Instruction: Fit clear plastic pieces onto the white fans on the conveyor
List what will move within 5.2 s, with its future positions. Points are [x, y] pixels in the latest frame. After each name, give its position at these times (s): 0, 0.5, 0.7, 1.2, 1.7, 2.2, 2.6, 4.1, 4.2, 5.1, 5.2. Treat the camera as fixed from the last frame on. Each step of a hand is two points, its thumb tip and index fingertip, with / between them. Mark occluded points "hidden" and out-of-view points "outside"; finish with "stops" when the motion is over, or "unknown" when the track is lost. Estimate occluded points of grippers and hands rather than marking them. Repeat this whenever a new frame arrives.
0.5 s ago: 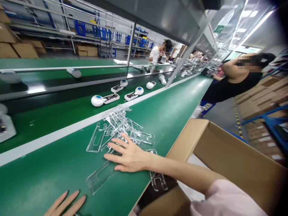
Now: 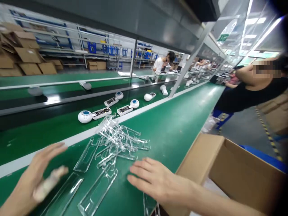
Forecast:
white handheld fan: [94, 115] [98, 114] [98, 115] [47, 128] [16, 120] [10, 118] [14, 122] outside stops
white handheld fan: [114, 99] [114, 99] [114, 99] [114, 99] [114, 99] [114, 99] [114, 99] hidden outside hidden hidden
clear plastic cover: [151, 204] [137, 134] [133, 114] [97, 115] [43, 128] [32, 126] [25, 130] hidden hidden hidden hidden
clear plastic cover: hidden hidden hidden hidden hidden hidden hidden [15, 193] [12, 182] outside outside

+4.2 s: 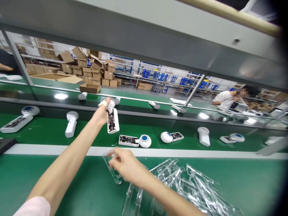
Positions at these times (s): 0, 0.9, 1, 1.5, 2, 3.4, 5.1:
white handheld fan: [112, 117] [87, 117] [82, 112] [100, 112] [105, 112] [4, 113] [4, 113]
white handheld fan: [135, 141] [135, 141] [135, 141] [135, 141] [135, 141] [70, 140] [113, 127]
clear plastic cover: [112, 166] [85, 150] [89, 135] [103, 121] [110, 120] [76, 121] [76, 121]
clear plastic cover: hidden hidden hidden hidden hidden [136, 183] [130, 138]
left hand: [112, 96]/[110, 101] [65, 86]/[66, 90] [52, 82]/[56, 87] [89, 92]/[86, 91] [99, 100]/[101, 99] [73, 138]/[83, 127] [127, 127]/[124, 123]
right hand: [111, 162]/[106, 159] [90, 144]/[83, 142] [93, 138]/[88, 131] [103, 128]/[106, 113] [112, 130]/[113, 112] [129, 192]/[135, 169] [138, 127]/[130, 129]

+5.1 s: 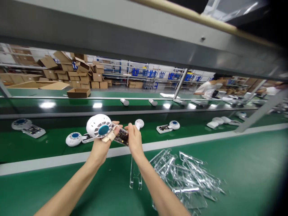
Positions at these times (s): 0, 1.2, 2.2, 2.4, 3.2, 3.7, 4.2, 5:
white handheld fan: [106, 129] [67, 126] stops
white handheld fan: [79, 139] hidden [97, 131] [92, 135] [54, 132] stops
white handheld fan: [139, 124] [139, 124] [139, 124] [139, 124] [85, 134] [81, 125] [103, 133] [109, 127]
clear plastic cover: [122, 136] [40, 134] [40, 134] [40, 134] [40, 134] [40, 134] [40, 134] hidden
clear plastic cover: [136, 173] [108, 149] [110, 139] [113, 141] [18, 138] stops
clear plastic cover: hidden hidden hidden hidden [162, 167] [158, 160] [116, 134] [117, 142]
right hand: [130, 126]/[124, 129] [110, 155]/[110, 136] [119, 130]/[115, 128] [124, 126]/[114, 136] [166, 164]/[162, 157] [165, 161]/[157, 160] [114, 142]/[117, 125] [118, 148]/[118, 128]

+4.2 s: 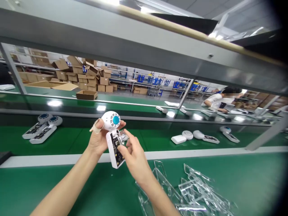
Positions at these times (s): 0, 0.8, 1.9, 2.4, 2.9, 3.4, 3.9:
white handheld fan: [113, 137] [120, 132] [121, 126] [107, 128] stops
white handheld fan: [147, 137] [147, 137] [147, 137] [84, 136] [79, 155] [75, 172] [93, 168]
clear plastic cover: [122, 139] [122, 147] [120, 133] hidden hidden hidden hidden
clear plastic cover: [153, 190] [153, 190] [153, 190] [145, 174] [106, 189] [106, 195] [110, 165]
left hand: [104, 119]/[115, 118] [125, 130]/[125, 132] [121, 124]/[118, 125] [84, 143]/[88, 130] [84, 161]/[93, 146] [91, 171]/[98, 152] [104, 145]/[100, 139]
right hand: [120, 146]/[123, 130] [123, 153]/[124, 132] [136, 143]/[136, 146] [147, 173]/[139, 171] [120, 175]/[113, 164] [115, 198]/[106, 186] [111, 175]/[112, 157]

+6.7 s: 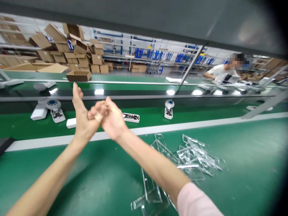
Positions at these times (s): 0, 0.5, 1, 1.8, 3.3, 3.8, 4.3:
white handheld fan: [72, 123] [82, 119] [73, 124] [100, 106] [109, 106] outside outside
white handheld fan: [130, 118] [130, 118] [130, 118] [130, 118] [130, 118] [130, 118] [36, 115]
clear plastic cover: [152, 186] [148, 175] [135, 164] [112, 114] [119, 114] outside outside
clear plastic cover: hidden [166, 154] [166, 154] [166, 154] hidden [160, 147] [125, 157]
left hand: [106, 108]/[80, 84] [92, 120]/[90, 112] [86, 125]/[85, 116] [77, 91]/[99, 84] [109, 105]/[107, 106] [48, 103]/[33, 110] [38, 107]/[30, 107]
right hand: [107, 94]/[101, 109] [145, 178]/[150, 170] [141, 170]/[134, 150] [112, 120]/[117, 101] [133, 114]/[133, 123] [162, 146]/[162, 150] [136, 152]/[133, 153]

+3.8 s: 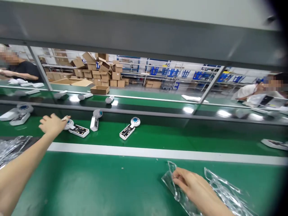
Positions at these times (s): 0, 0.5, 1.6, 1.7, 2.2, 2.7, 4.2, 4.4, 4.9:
white handheld fan: [76, 128] [65, 124] [115, 129] [115, 128] [118, 125] [118, 139] [102, 125] stops
white handheld fan: [130, 128] [130, 128] [130, 128] [130, 128] [130, 128] [130, 128] [86, 124] [115, 127] [134, 128]
clear plastic cover: [174, 179] [131, 183] [116, 140] [116, 138] [128, 139] [140, 141] [101, 129] stops
clear plastic cover: hidden hidden [164, 194] [164, 194] [164, 194] [164, 194] [149, 159] [143, 147] [140, 142]
left hand: [72, 113]/[61, 118] [65, 115]/[60, 114] [116, 113]/[116, 112] [116, 115]/[114, 111] [130, 126]/[129, 123] [136, 134]/[132, 127] [98, 116]/[96, 111] [114, 112]/[115, 110] [135, 115]/[135, 111]
right hand: [176, 177]/[176, 183] [144, 179]/[140, 179] [117, 142]/[123, 125] [115, 143]/[121, 126] [129, 139]/[129, 124] [157, 127]/[144, 136] [146, 163]/[147, 150] [140, 151]/[140, 138] [140, 150]/[145, 130]

